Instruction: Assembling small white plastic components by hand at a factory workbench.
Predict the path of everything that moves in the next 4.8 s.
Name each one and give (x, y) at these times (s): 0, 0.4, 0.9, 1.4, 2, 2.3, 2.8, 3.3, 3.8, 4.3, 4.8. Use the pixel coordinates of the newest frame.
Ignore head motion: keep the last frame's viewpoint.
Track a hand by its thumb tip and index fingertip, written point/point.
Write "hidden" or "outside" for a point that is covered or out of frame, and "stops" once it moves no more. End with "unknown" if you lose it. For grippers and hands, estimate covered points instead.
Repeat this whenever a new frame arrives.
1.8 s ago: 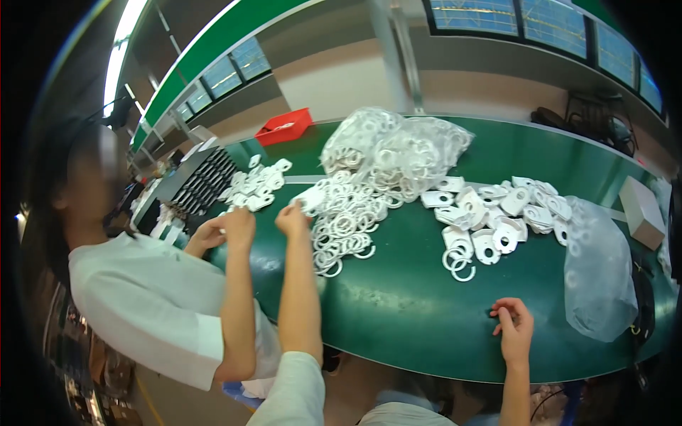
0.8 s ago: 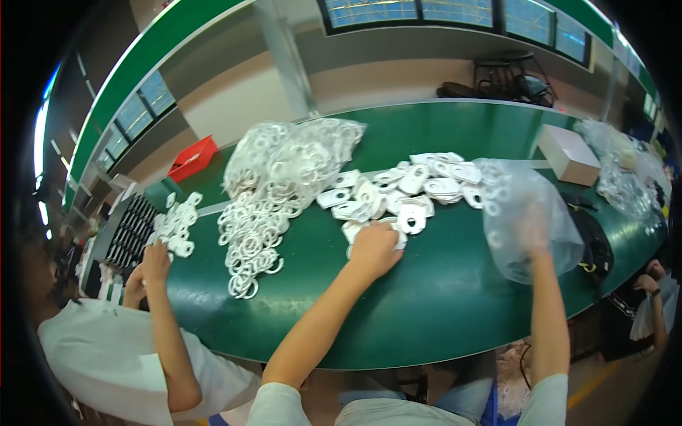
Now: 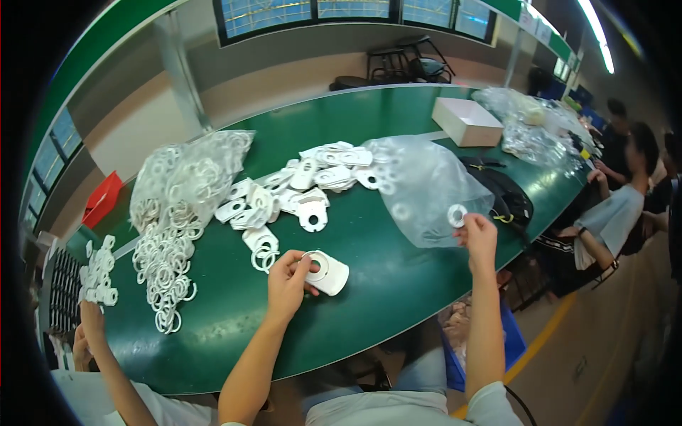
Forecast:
white plastic housing with round hole: (326, 274) (348, 287) (344, 284) (340, 286) (340, 282) (341, 277) (341, 275) (341, 276) (332, 285) (326, 282) (326, 283)
white round plastic insert: (457, 215) (360, 260) (334, 271) (333, 275) (335, 269) (335, 265) (335, 263) (335, 265) (325, 274) stops
white C-shaped plastic ring: (269, 262) (269, 262) (269, 262) (269, 262) (264, 258) (310, 253) (333, 259) (333, 264) (333, 272) stops
left hand: (309, 256)/(315, 258) (329, 264)/(340, 265) (332, 270)/(339, 266) (316, 275)/(315, 264) (270, 255)/(268, 250) (294, 255)/(293, 244) (320, 268)/(319, 263) (323, 272)/(326, 277) (313, 280)/(311, 261) (307, 273)/(310, 268) (302, 272)/(306, 271)
right hand: (466, 213)/(460, 218) (374, 270)/(374, 263) (341, 279)/(338, 259) (339, 276)/(330, 265) (343, 268)/(334, 259) (349, 260)/(334, 256) (340, 271)/(336, 252) (341, 275)/(336, 251) (329, 283)/(323, 254) (327, 282)/(321, 269) (328, 276)/(322, 273)

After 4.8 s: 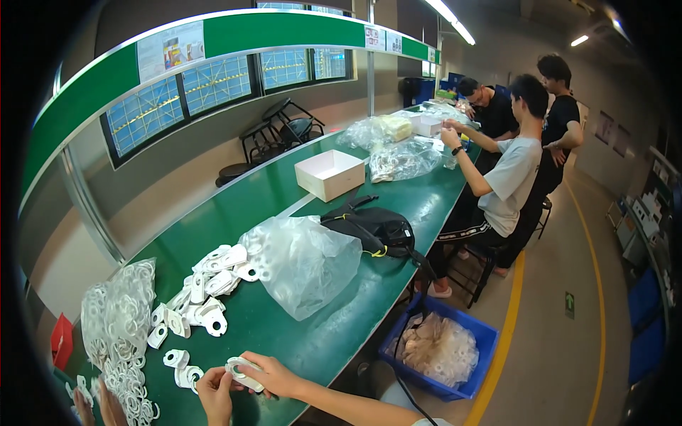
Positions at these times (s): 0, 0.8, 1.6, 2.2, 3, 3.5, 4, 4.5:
white plastic housing with round hole: (246, 375) (251, 393) (256, 395) (246, 380) (241, 379) (252, 373) (230, 363) (106, 425)
white round plastic insert: (238, 368) hidden hidden hidden hidden (243, 370) (219, 360) hidden
left hand: (226, 373)/(229, 370) (235, 389)/(234, 378) (238, 391)/(238, 382) (233, 378)/(233, 372) (233, 378)/(231, 377) (244, 377)/(236, 358) (208, 368)/(206, 357) (112, 421)/(113, 425)
right hand: (241, 370)/(238, 368) (240, 380)/(242, 383) (238, 379)/(249, 387) (244, 375)/(246, 374) (243, 375)/(240, 371) (259, 376)/(246, 362) (262, 371)/(251, 358) (263, 373)/(255, 372)

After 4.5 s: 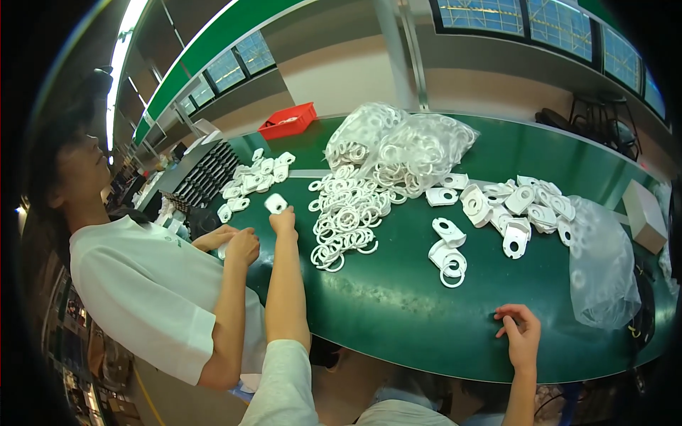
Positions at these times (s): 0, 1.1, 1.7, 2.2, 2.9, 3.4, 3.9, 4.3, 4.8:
white plastic housing with round hole: (515, 243) (509, 279) (506, 291) (509, 296) (502, 298) (516, 289) (516, 289) (513, 288) (511, 288)
white round plastic insert: hidden hidden (590, 306) (508, 283) (501, 283) (516, 277) (518, 277) (514, 276) (510, 276)
white C-shaped plastic ring: (452, 276) (452, 276) (452, 276) (452, 276) (452, 276) (452, 276) (454, 269) (456, 263) (516, 272)
left hand: (289, 207)/(284, 209) (505, 271)/(513, 269) (495, 283)/(504, 259) (505, 285)/(511, 270) (498, 276)/(501, 265) (508, 291)/(514, 284) (481, 282)/(483, 272) (451, 270)/(449, 265) (499, 273)/(500, 269)
right hand: (505, 318)/(502, 311) (592, 255)/(596, 253) (596, 303)/(595, 298) (514, 281)/(516, 272) (508, 290)/(509, 278) (523, 280)/(518, 280) stops

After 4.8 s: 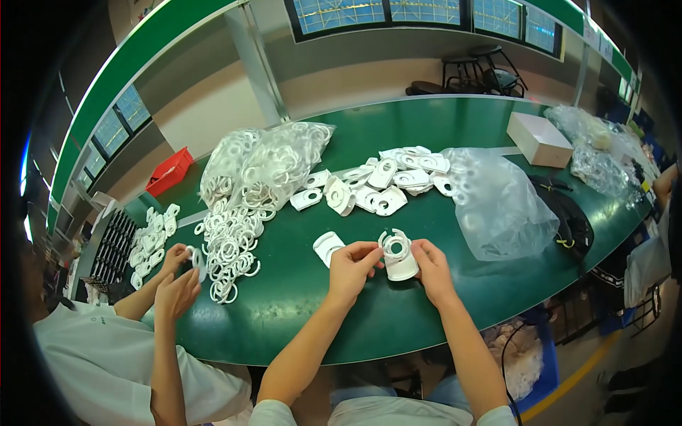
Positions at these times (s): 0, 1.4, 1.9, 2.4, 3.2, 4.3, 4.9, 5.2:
white plastic housing with round hole: (400, 259) (397, 267) (393, 282) (395, 281) (398, 267) (400, 276) (391, 265) (312, 220)
white round plastic insert: (396, 248) (393, 256) (391, 265) (390, 273) hidden hidden (385, 259) hidden
white C-shaped plastic ring: (393, 243) (392, 254) (387, 266) (390, 268) hidden (399, 265) (384, 258) hidden
left hand: (380, 250)/(381, 246) (380, 255)/(384, 251) (385, 264)/(387, 257) (385, 262)/(388, 258) (385, 269)/(391, 259) (389, 267)/(387, 264) (375, 263)/(380, 256) (292, 227)/(295, 225)
right hand: (410, 248)/(407, 246) (402, 256)/(394, 254) (395, 261)/(390, 276) (398, 259)/(391, 276) (396, 271)/(397, 259) (400, 266)/(397, 266) (396, 272)/(389, 252) (407, 264)/(405, 246)

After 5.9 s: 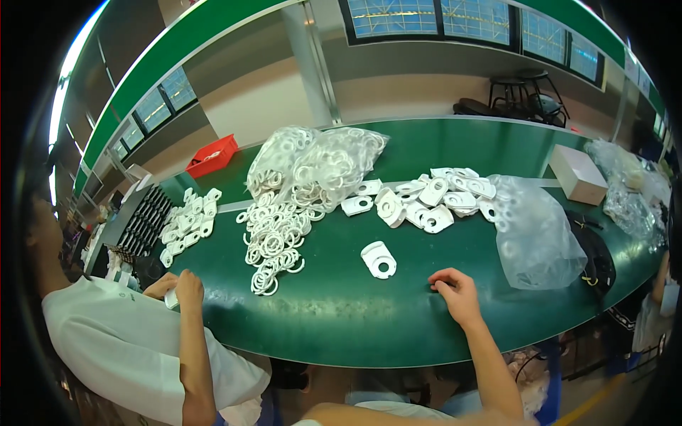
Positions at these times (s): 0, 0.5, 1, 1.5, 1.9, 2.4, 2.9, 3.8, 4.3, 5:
white plastic housing with round hole: (437, 219) (437, 219) (437, 219) (437, 219) (437, 219) (437, 219) (437, 219) (450, 277) (450, 273) (445, 282)
white round plastic insert: hidden hidden hidden hidden hidden hidden hidden (470, 257) (446, 271) (434, 278)
right hand: (440, 283)/(436, 277) (437, 287)/(432, 284) (543, 326)/(538, 329) (530, 318)/(538, 297) (520, 336)/(527, 313) (566, 285)/(564, 276) (505, 237)/(509, 220) (478, 252)/(474, 250) (452, 264)/(449, 259) (441, 277)/(444, 274)

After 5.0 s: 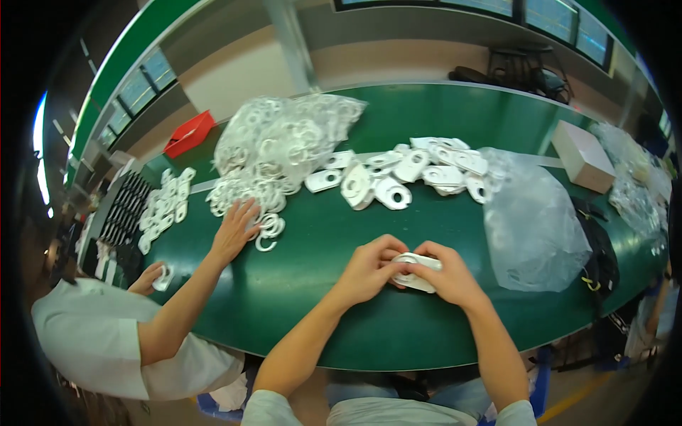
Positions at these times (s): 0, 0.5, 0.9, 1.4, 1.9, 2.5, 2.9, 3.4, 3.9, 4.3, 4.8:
white plastic housing with round hole: (417, 273) (423, 265) (423, 266) (419, 266) (411, 271) (411, 275) (415, 266) (417, 257) (422, 262) (416, 276) (282, 258)
white round plastic insert: (405, 266) (415, 257) (414, 258) (413, 255) (401, 262) (399, 265) (405, 257) (408, 247) (416, 254) (410, 268) hidden
white C-shaped plastic ring: hidden hidden (272, 239) (266, 229) (385, 250) (399, 263) (402, 258) (407, 246) (416, 251) (409, 266) hidden
left hand: (407, 262)/(408, 253) (296, 225)/(292, 223) (274, 218)/(271, 215) (256, 214)/(255, 212) (386, 236)/(392, 232) (401, 249)/(403, 244) (385, 234)/(388, 231) (394, 246)/(399, 243) (401, 255)/(405, 246) (402, 258)/(405, 251) (267, 257)/(272, 258)
right hand: (413, 266)/(418, 262) (422, 257)/(426, 256) (422, 257)/(425, 255) (421, 255)/(421, 252) (422, 251)/(409, 256) (410, 268)/(405, 261) (413, 265)/(412, 254) (415, 260)/(414, 248) (424, 247)/(416, 253) (416, 255)/(413, 268) (422, 247)/(411, 258)

